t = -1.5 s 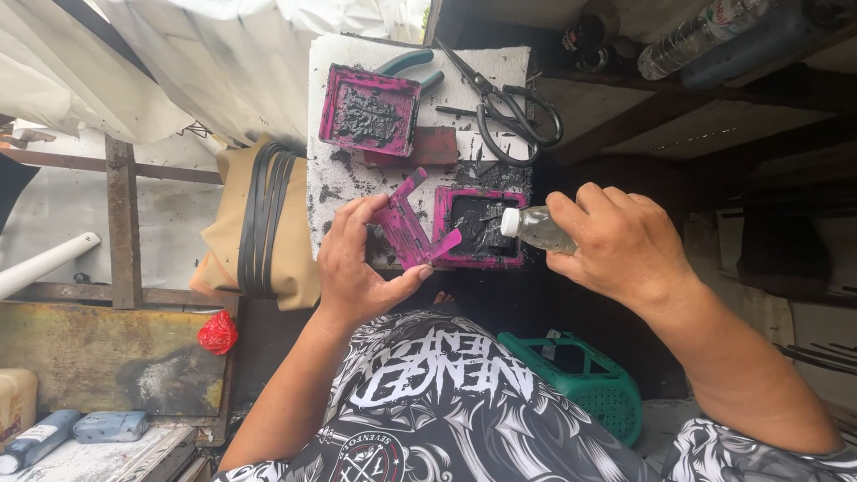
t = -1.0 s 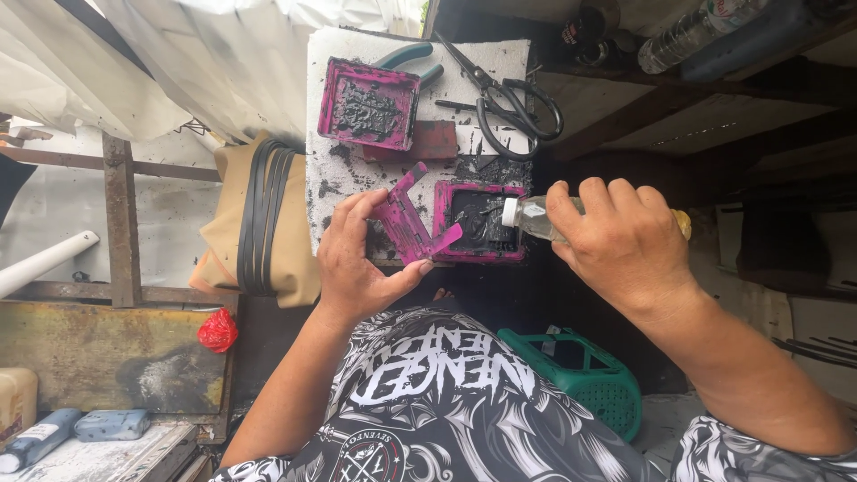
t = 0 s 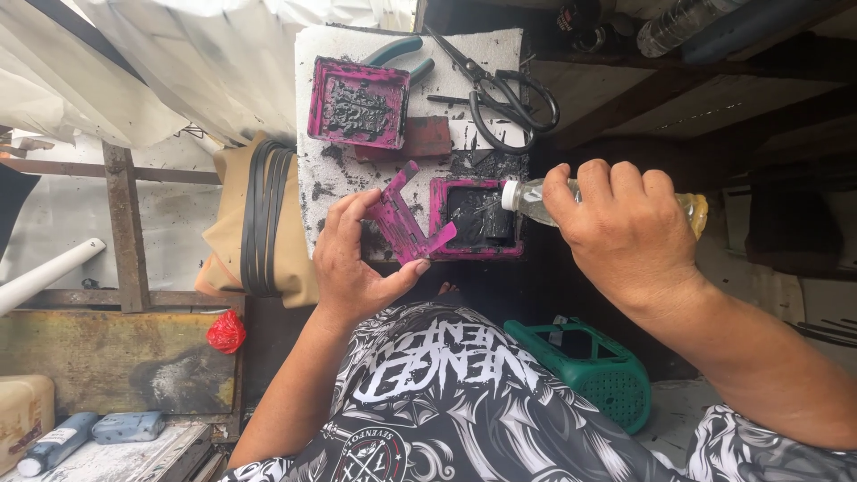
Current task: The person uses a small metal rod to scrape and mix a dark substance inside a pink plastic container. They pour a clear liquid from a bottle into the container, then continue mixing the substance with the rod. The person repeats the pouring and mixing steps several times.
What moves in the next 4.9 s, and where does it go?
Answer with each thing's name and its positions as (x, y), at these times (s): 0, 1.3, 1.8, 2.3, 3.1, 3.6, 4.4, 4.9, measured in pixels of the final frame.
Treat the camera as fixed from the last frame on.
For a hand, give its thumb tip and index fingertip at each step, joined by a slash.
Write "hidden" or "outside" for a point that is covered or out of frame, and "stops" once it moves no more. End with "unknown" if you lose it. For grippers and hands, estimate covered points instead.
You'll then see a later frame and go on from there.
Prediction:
clear bottle with white cap and yellowish liquid: (603, 206) outside outside outside hidden hidden hidden hidden
small dark metal rod: (485, 210) (485, 210) (485, 210) (485, 210) (497, 204) (503, 200) (506, 220) (499, 212)
right hand: (580, 206)/(567, 178) outside outside outside (507, 202)/(515, 206) (513, 196)/(520, 208) (511, 233)/(527, 243) (504, 224)/(515, 232)

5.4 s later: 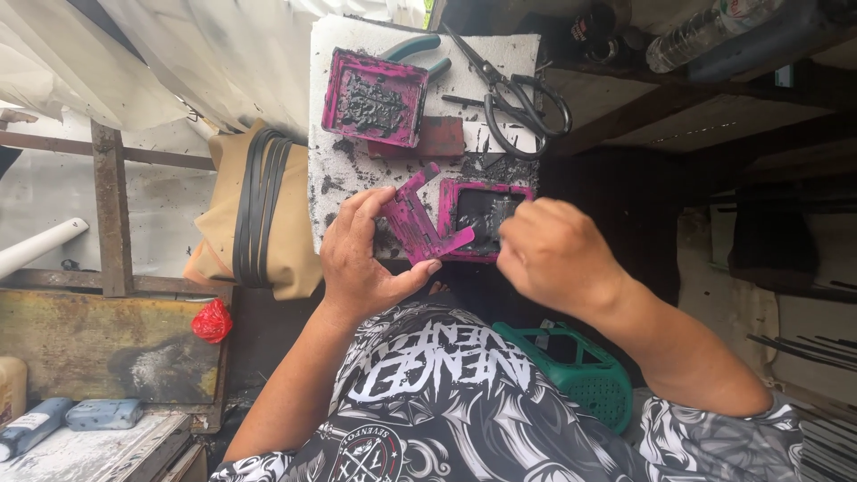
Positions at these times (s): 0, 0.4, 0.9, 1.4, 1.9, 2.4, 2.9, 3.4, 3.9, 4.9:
right hand: (505, 236)/(517, 246) (515, 217)/(522, 225) (509, 218)/(516, 224) (508, 229)/(520, 240) (496, 225)/(503, 232) (501, 223)/(503, 228) (505, 220)/(511, 231) (501, 223)/(514, 236) (501, 223)/(510, 237) (510, 206)/(518, 214)

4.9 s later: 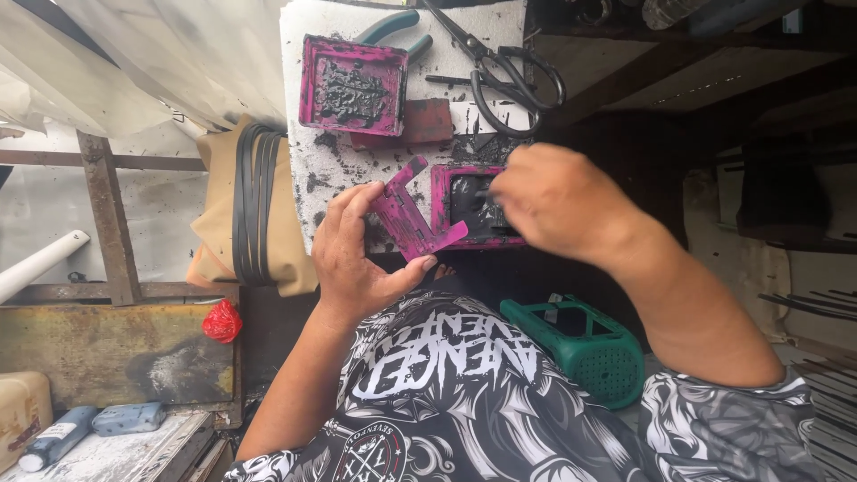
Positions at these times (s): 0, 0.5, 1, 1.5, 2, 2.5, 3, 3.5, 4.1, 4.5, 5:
right hand: (503, 193)/(512, 200) (511, 186)/(522, 197) (504, 181)/(525, 195) (511, 208)/(528, 223) (514, 220)/(523, 232) (509, 228)/(515, 236) (496, 227)/(496, 233) (500, 204)/(492, 213) (502, 210)/(498, 220) (505, 212)/(497, 223) (503, 209)/(500, 217)

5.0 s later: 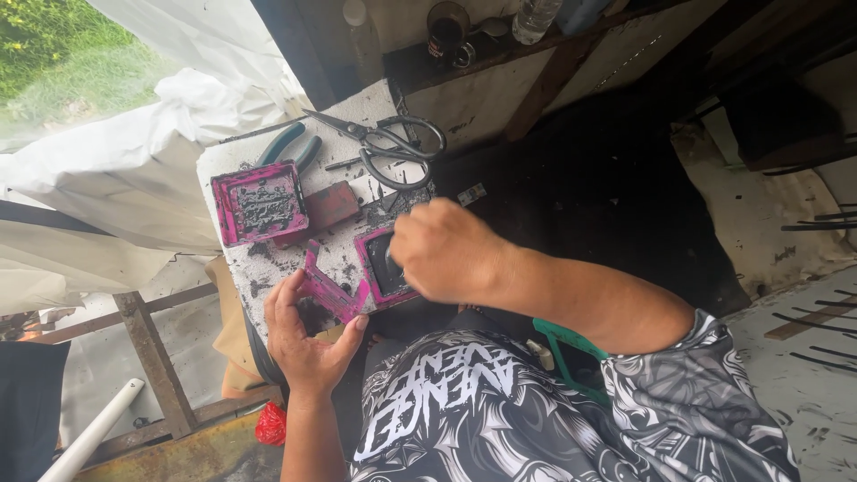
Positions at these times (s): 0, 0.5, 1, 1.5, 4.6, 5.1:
right hand: (413, 254)/(413, 261) (408, 250)/(408, 257) (403, 249)/(405, 255) (398, 255)/(408, 255) (325, 291)/(331, 299) (328, 291)/(342, 297)

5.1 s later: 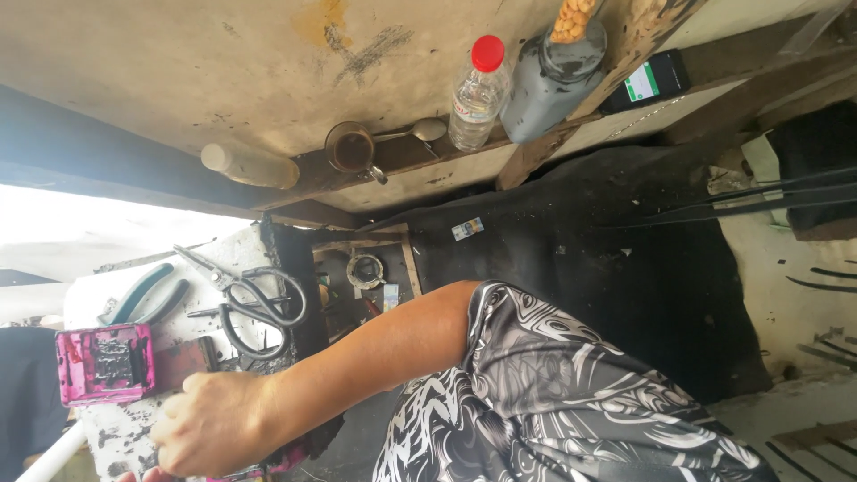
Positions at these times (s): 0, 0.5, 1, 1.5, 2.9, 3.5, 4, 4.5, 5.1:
pink U-shaped plastic lid: hidden (135, 474) (188, 424) (160, 462) (159, 468) (160, 467) stops
small dark metal rod: hidden hidden hidden (230, 442) (219, 418) (222, 451) (239, 453) (235, 444) (229, 419)
right hand: (174, 453)/(196, 453) (210, 430)/(218, 433) (250, 414)/(271, 416) (230, 434)/(247, 437) (214, 425)/(226, 423) (220, 453)/(233, 453) (236, 454)/(252, 455) (228, 449)/(241, 448) (228, 420)/(245, 419)

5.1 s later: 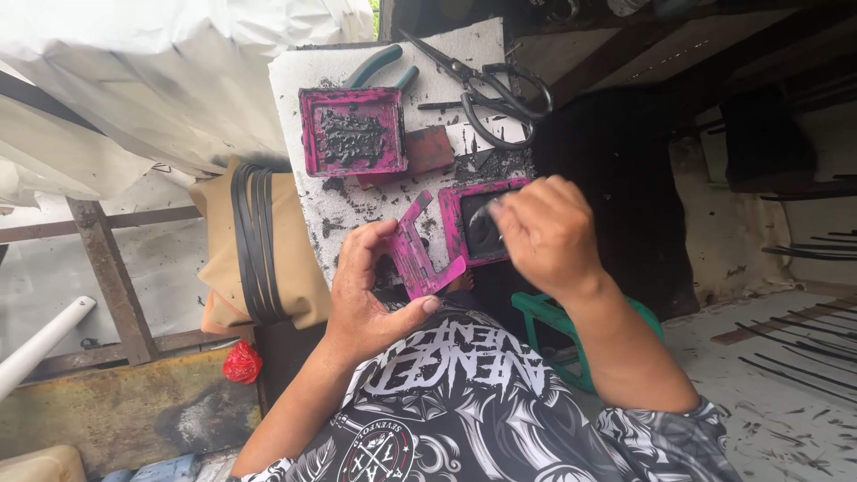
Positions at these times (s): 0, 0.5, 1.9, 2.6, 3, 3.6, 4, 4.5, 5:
pink U-shaped plastic lid: (419, 254) (425, 251) (467, 233) (491, 232) (492, 234) (490, 236) (492, 234) (491, 226) (490, 226)
small dark metal rod: (490, 208) (498, 222) (566, 206) (521, 249) (529, 260) (528, 261) (582, 206) (564, 204) (539, 192)
left hand: (439, 300)/(392, 221) (447, 300)/(399, 222) (470, 275)/(452, 196) (494, 257)/(474, 209) (491, 259)/(476, 212) (486, 256)/(475, 213) (486, 281)/(479, 199) (492, 269)/(483, 192) (485, 278)/(467, 192)
right hand: (499, 203)/(504, 209) (504, 218)/(504, 224) (587, 207)/(585, 203) (542, 260)/(532, 259) (554, 277)/(546, 279) (555, 276)/(551, 281) (612, 217)/(600, 220) (578, 203)/(565, 202) (565, 194)/(548, 199)

